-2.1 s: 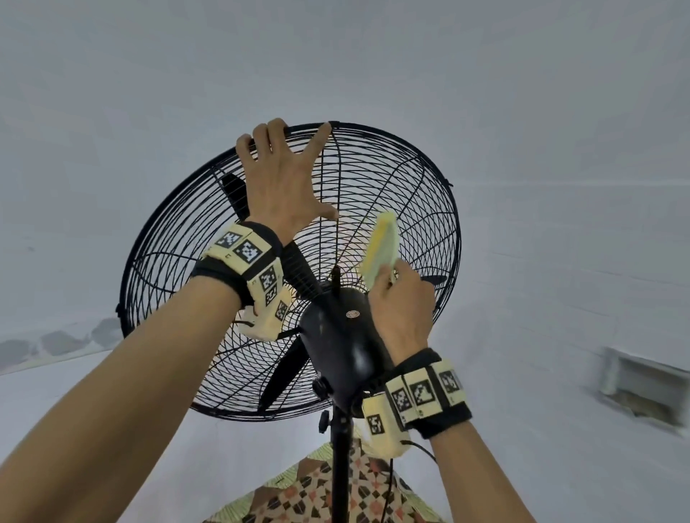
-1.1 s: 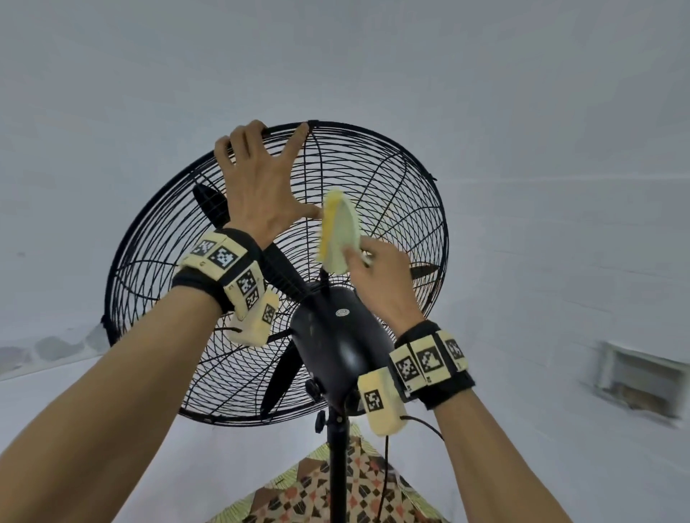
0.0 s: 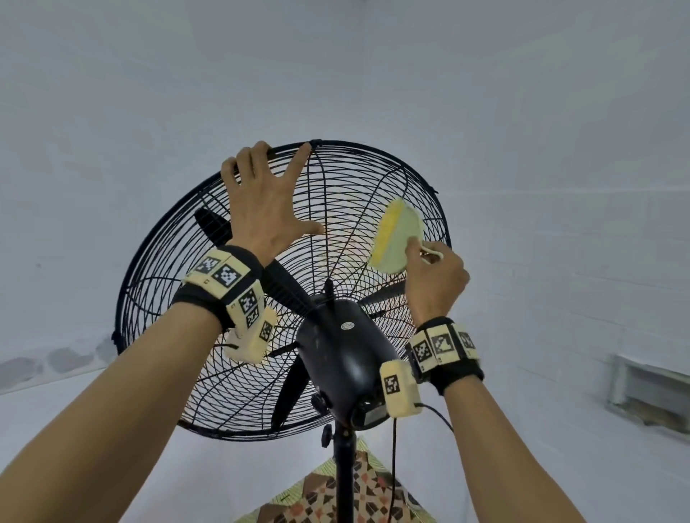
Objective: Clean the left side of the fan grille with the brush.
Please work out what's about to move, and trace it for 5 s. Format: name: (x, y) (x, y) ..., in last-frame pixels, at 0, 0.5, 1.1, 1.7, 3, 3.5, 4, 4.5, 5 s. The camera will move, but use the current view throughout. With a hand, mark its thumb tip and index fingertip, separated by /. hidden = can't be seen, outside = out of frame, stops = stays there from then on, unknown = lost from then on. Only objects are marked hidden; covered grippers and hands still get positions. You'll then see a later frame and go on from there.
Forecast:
pale green hand brush with yellow bristles: (397, 236) (382, 225) (370, 203) (367, 194) (381, 167) (371, 135) (359, 143) (389, 152) (346, 129)
right hand: (414, 232)/(413, 244) (399, 227)/(398, 236) (392, 203)/(392, 215) (384, 184)/(387, 193) (393, 159)/(398, 149) (383, 122)/(384, 121) (373, 126)/(373, 126) (399, 139)/(405, 141) (357, 111)/(370, 89)

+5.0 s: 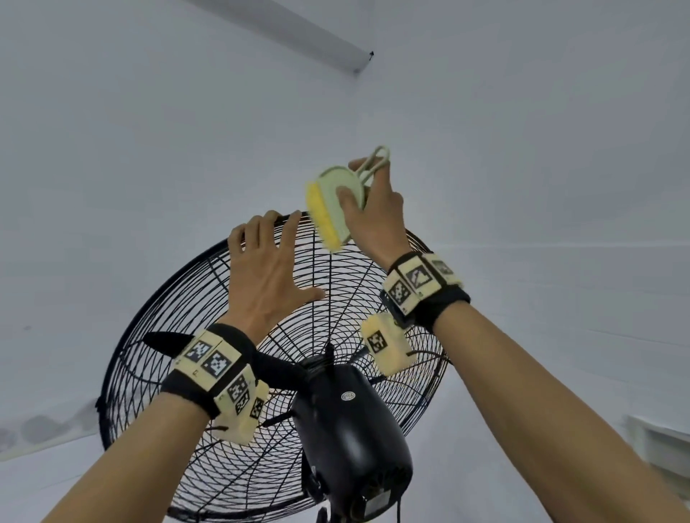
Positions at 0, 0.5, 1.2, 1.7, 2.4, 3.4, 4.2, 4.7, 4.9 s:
pale green hand brush with yellow bristles: (335, 203) (337, 238) (334, 250) (334, 294) (333, 295) (335, 343) (341, 323) (323, 358) (326, 321)
left hand: (326, 294)/(289, 215) (320, 295)/(285, 220) (318, 295)/(282, 220) (317, 292)/(279, 220) (316, 294)/(282, 219) (307, 304)/(281, 219) stops
right hand: (346, 187)/(357, 168) (338, 205)/(348, 192) (346, 236)/(346, 221) (345, 292)/(344, 262) (344, 317)/(349, 275) (345, 363)/(351, 323) (354, 348)/(359, 322) (352, 366)/(338, 349) (355, 336)/(343, 317)

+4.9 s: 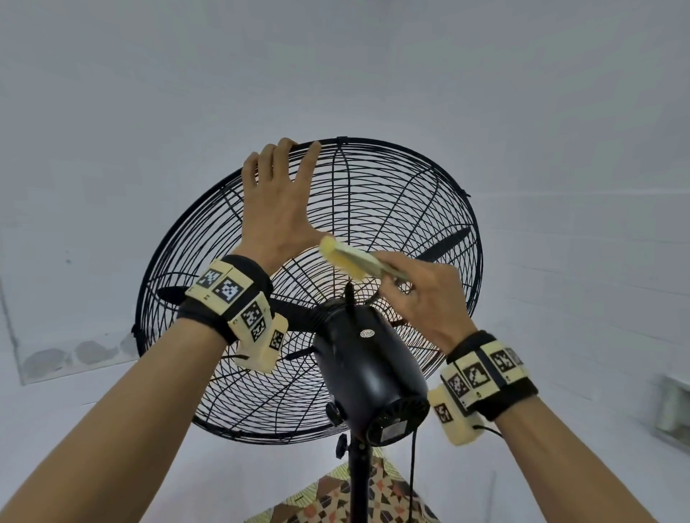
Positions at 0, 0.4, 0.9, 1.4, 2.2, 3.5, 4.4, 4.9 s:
pale green hand brush with yellow bristles: (354, 259) (336, 280) (333, 285) (455, 157) (521, 148) (570, 138) (453, 212) (383, 212)
black pedestal fan with wire grille: (328, 313) (328, 313) (328, 313) (328, 313) (377, 302) (411, 313) (407, 398) (362, 380)
left hand: (335, 241)/(307, 145) (334, 241)/(308, 144) (333, 242)/(309, 145) (350, 190)/(316, 143) (370, 191)/(342, 139) (634, 253)/(477, 203) (326, 267)/(348, 191) (187, 265)/(245, 187)
right hand: (384, 275)/(372, 255) (376, 284)/(358, 271) (364, 285)/(350, 272) (475, 178)/(469, 198) (548, 159)/(541, 183) (613, 156)/(581, 178) (481, 210)/(484, 218) (408, 198)/(416, 188)

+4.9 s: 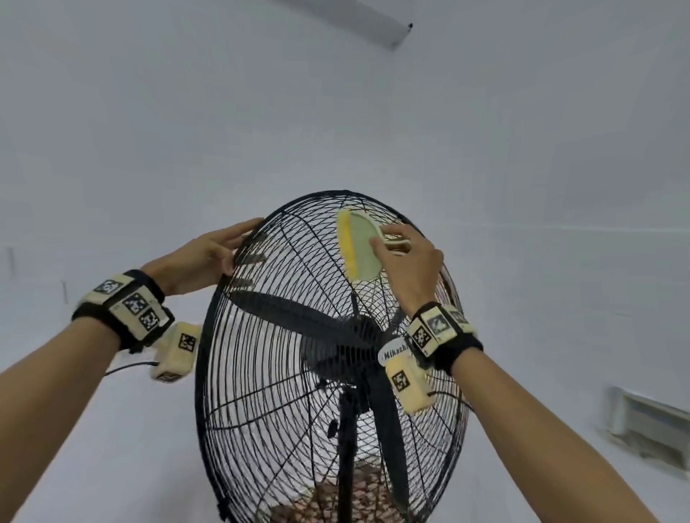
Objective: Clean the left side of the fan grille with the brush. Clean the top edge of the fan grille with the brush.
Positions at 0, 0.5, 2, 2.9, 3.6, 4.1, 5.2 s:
pale green hand brush with yellow bristles: (358, 245) (326, 230) (275, 192) (339, 187) (288, 213) (334, 200) (293, 239)
left hand: (231, 275)/(269, 226) (279, 239)/(251, 221) (307, 246)/(261, 209) (310, 256)/(270, 205) (308, 268)/(268, 213) (312, 267)/(267, 208) (305, 270)/(261, 210)
right hand: (374, 236)/(381, 229) (324, 244)/(332, 233) (293, 195)/(281, 171) (347, 199)/(339, 179) (305, 226)/(288, 197) (344, 211)/(331, 194) (312, 253)/(301, 249)

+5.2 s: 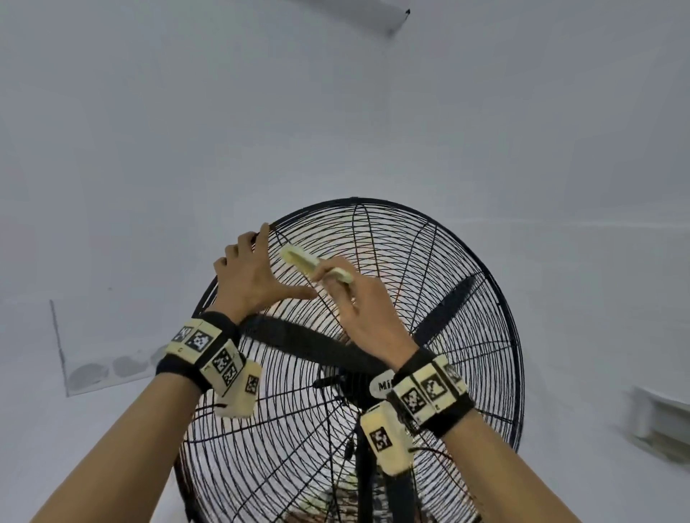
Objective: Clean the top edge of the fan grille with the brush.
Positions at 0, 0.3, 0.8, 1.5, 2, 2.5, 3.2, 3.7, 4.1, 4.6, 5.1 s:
pale green hand brush with yellow bristles: (306, 262) (317, 270) (354, 271) (350, 277) (375, 290) (356, 312) (370, 332) (398, 330) (391, 346) (376, 374) (405, 357)
right hand: (328, 277)/(315, 273) (338, 293)/(325, 283) (365, 278)/(357, 273) (365, 289)/(358, 284) (379, 314)/(370, 306) (376, 330)/(368, 328) (389, 346)/(384, 343) (402, 355)/(396, 351) (391, 381)/(384, 374) (395, 386)/(388, 390) (409, 384)/(403, 383)

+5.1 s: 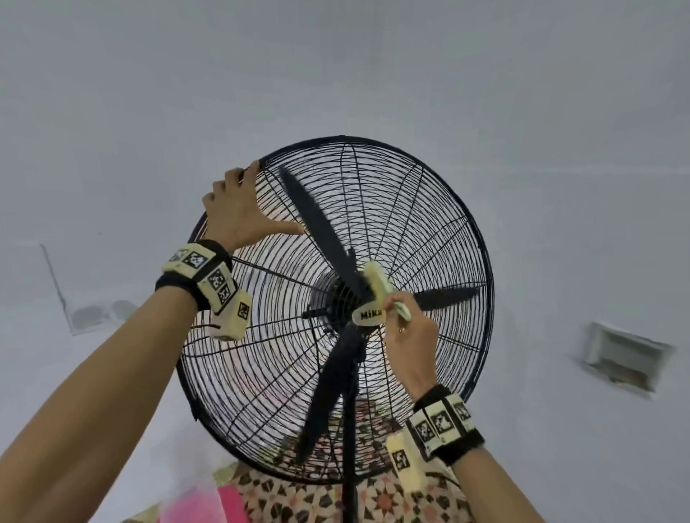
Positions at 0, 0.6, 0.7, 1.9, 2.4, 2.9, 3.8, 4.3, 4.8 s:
pale green hand brush with yellow bristles: (381, 284) (272, 149) (266, 141) (265, 151) (305, 192) (302, 185) (341, 254) (347, 249) (357, 267)
left hand: (307, 227)/(255, 163) (308, 225)/(246, 165) (307, 226)/(245, 171) (308, 227)/(249, 177) stops
right hand: (384, 307)/(378, 305) (278, 125)/(272, 108) (268, 111)/(260, 100) (257, 123)/(257, 119) (292, 165)/(294, 156) (311, 178)/(305, 160) (338, 238)/(335, 224) (357, 252)/(350, 229) (368, 277)/(357, 252)

